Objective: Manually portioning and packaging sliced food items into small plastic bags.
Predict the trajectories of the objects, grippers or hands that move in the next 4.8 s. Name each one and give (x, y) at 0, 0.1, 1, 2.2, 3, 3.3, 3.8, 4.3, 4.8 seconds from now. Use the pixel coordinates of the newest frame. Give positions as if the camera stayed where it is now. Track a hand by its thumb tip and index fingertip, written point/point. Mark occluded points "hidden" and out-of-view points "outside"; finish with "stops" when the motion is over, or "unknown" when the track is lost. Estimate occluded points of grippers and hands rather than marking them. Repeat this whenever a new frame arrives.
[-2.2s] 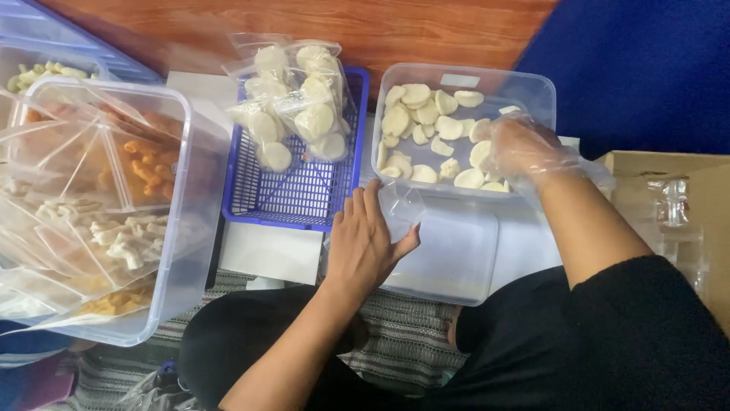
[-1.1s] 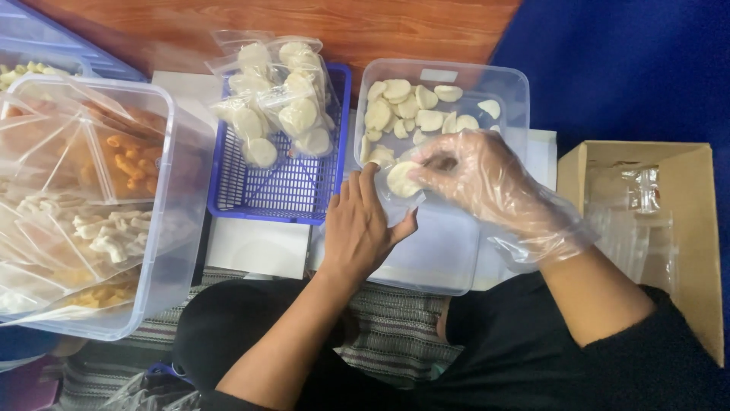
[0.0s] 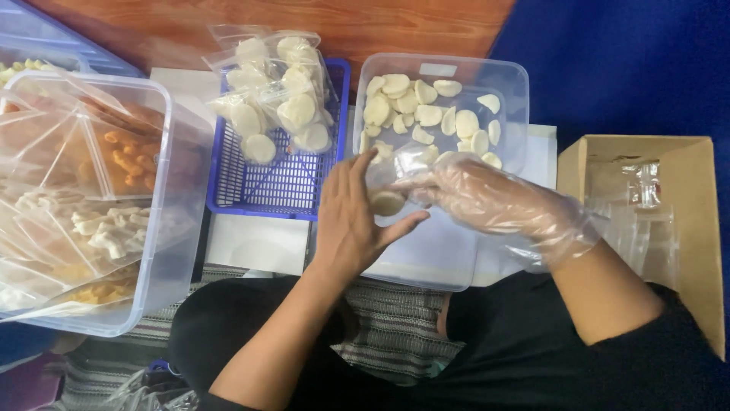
small clear zip bag: (394, 185) (393, 170) (370, 184) (376, 187) (364, 188) (346, 179) (357, 178) (369, 184) (379, 184)
round pale food slices: (387, 201) (395, 185) (383, 195) (382, 205) hidden hidden hidden hidden hidden
round pale food slices: hidden hidden hidden hidden hidden hidden hidden (484, 116) (453, 111)
left hand: (426, 215)/(373, 151) (401, 190)/(346, 142) (370, 182)/(353, 170) (366, 194)/(366, 181) (372, 197)/(361, 179) (357, 183)/(336, 171) (352, 180)/(335, 171) (365, 189)/(351, 180) (382, 190)/(365, 181)
right hand: (415, 194)/(397, 187) (429, 180)/(403, 171) (409, 190)/(389, 174) (403, 196)/(388, 188) (402, 201)/(382, 184) (416, 177)/(391, 152) (471, 153)/(461, 128) (485, 133)/(487, 118) (455, 108)/(449, 87)

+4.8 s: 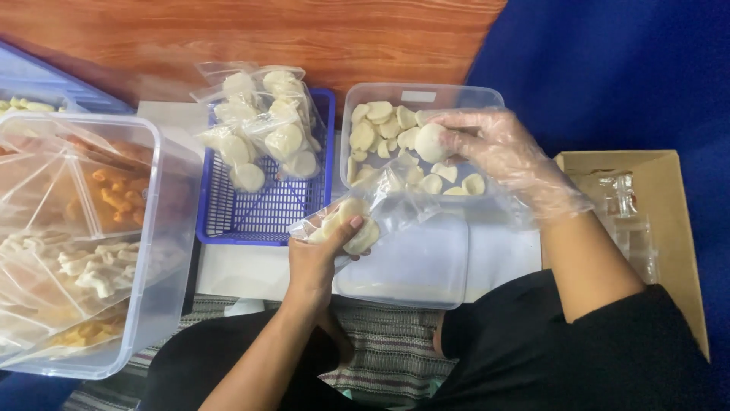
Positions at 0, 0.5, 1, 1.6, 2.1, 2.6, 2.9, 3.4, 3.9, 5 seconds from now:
small clear zip bag: (365, 212) (359, 216) (354, 231) (358, 234) (355, 212) (347, 203) (344, 202) (331, 203) (348, 211) (352, 226)
round pale food slices: (431, 142) (402, 179) (376, 224) (366, 231) (347, 208) (342, 199) (338, 196) (327, 196) hidden hidden
round pale food slices: hidden hidden hidden hidden hidden hidden (422, 167) (399, 150) (394, 193) (384, 232)
left hand: (367, 219)/(351, 209) (362, 222)/(349, 209) (370, 254)/(359, 215) (372, 251)/(359, 216) (364, 229)/(345, 205) (358, 217)/(337, 199) (357, 217)/(334, 197) (344, 214)/(323, 198) (358, 236)/(336, 205) (366, 245)/(349, 207)
right hand: (432, 139)/(426, 119) (419, 192)/(413, 170) (383, 216)/(381, 208) (378, 224)/(370, 222) (445, 161)/(431, 150) (440, 185)/(446, 167) (424, 173)/(427, 167) (403, 142)/(398, 142) (409, 190)/(415, 180) (383, 231)/(377, 218)

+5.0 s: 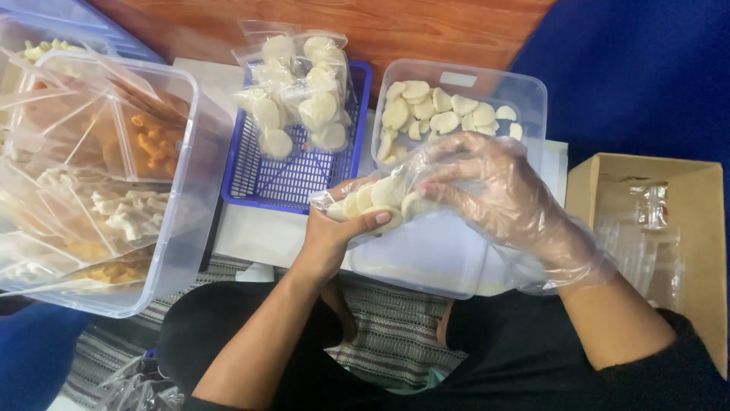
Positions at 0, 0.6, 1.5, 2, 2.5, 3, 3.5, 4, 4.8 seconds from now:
small clear zip bag: (386, 196) (398, 200) (375, 190) (379, 194) (373, 194) (373, 204) (376, 202) (377, 202) (395, 211)
round pale food slices: (417, 205) (421, 211) (399, 200) (404, 201) (402, 201) (401, 211) (403, 209) (406, 210) hidden
round pale food slices: hidden hidden (445, 119) (448, 110) (448, 151) (449, 163) (456, 179) (451, 177) (427, 205)
left hand: (395, 217)/(381, 179) (403, 223)/(388, 186) (378, 209)/(363, 178) (382, 212)/(365, 180) (369, 212)/(366, 184) (368, 224)/(361, 192) (369, 219)/(365, 191) (371, 219)/(366, 190) (395, 242)/(385, 204)
right hand: (422, 201)/(413, 189) (439, 183)/(426, 182) (451, 137)/(436, 119) (444, 108)/(432, 106) (458, 161)/(447, 161) (466, 173)/(466, 156) (468, 190)/(466, 175) (466, 183)/(464, 177) (438, 200)/(439, 205)

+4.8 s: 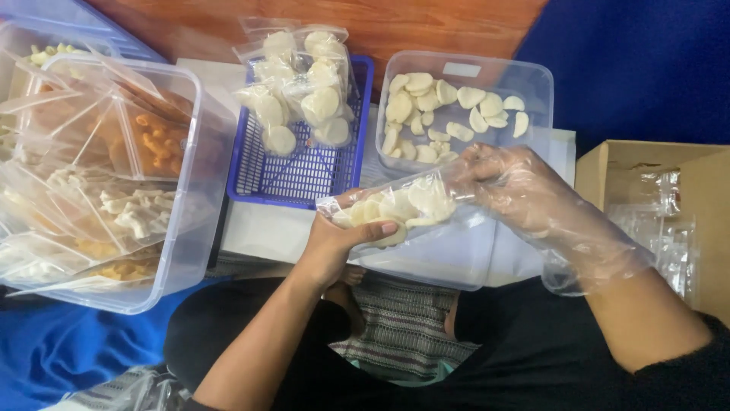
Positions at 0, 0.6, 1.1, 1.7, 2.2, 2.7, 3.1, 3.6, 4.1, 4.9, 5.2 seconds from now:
small clear zip bag: (399, 203) (404, 203) (406, 214) (391, 193) (397, 210) (396, 231) (394, 252) (398, 247) (394, 250) (390, 274) (388, 283)
round pale food slices: (431, 196) (442, 192) (443, 207) hidden hidden hidden hidden hidden hidden hidden hidden
left hand: (400, 234)/(389, 197) (396, 228)/(398, 198) (399, 233)/(402, 209) (388, 213)/(388, 189) (383, 249)/(365, 197) (410, 243)/(408, 224) (408, 251)/(403, 236) (405, 233)/(406, 233) (394, 216)/(392, 210) (388, 222)/(391, 229) (377, 223)/(390, 238)
right hand: (442, 191)/(444, 196) (456, 197)/(450, 189) (449, 197)/(449, 190) (440, 203)/(435, 152) (446, 202)/(432, 188) (429, 218)/(419, 190) (426, 219)/(402, 216) (410, 216)/(405, 163) (414, 203)/(403, 202) (398, 226)/(397, 225) (398, 229)/(398, 232)

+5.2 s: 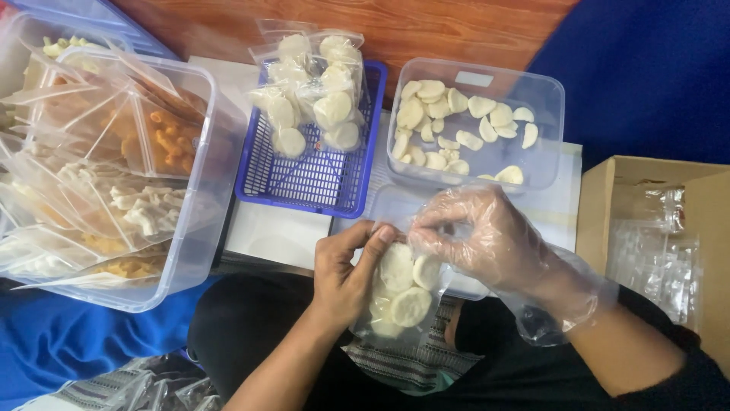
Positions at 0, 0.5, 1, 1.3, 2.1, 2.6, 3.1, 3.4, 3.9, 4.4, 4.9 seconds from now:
small clear zip bag: (399, 288) (397, 288) (398, 288) (398, 290) (401, 259) (398, 262) (399, 268) (397, 269) (407, 264) (411, 233) (419, 223)
left hand: (390, 227)/(402, 243) (387, 229)/(397, 244) (392, 234)/(395, 243) (394, 234)/(397, 244) (392, 208)/(394, 209) (396, 211)/(394, 211) (408, 215)/(405, 215) (407, 212)/(404, 215) (406, 209)/(406, 212) (411, 206)/(408, 186) (449, 240)/(428, 209)
right hand: (412, 234)/(411, 237) (406, 239)/(401, 241) (403, 242)/(397, 234) (402, 240)/(398, 244) (419, 212)/(421, 218) (414, 209)/(418, 218) (416, 215)/(426, 223) (416, 213)/(422, 223) (416, 205)/(422, 211) (426, 179)/(418, 181) (437, 170)/(429, 171)

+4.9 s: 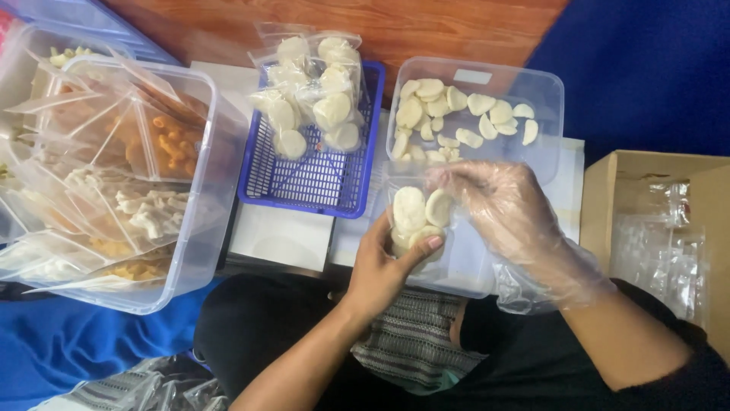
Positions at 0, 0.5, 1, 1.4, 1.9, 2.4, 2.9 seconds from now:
small clear zip bag: (417, 223) (385, 191) (284, 141) (281, 121) (291, 120) (279, 116) (279, 122)
left hand: (448, 239)/(427, 209) (394, 219)/(366, 175) (290, 170)/(280, 151) (273, 148)/(257, 131) (313, 146)/(265, 126) (310, 140)/(264, 122) (313, 151)/(270, 142)
right hand: (434, 170)/(427, 172) (420, 181)/(408, 144) (423, 187)/(418, 159) (419, 202)/(412, 180) (399, 241)/(396, 226) (389, 244)/(388, 224) (390, 245)/(392, 225)

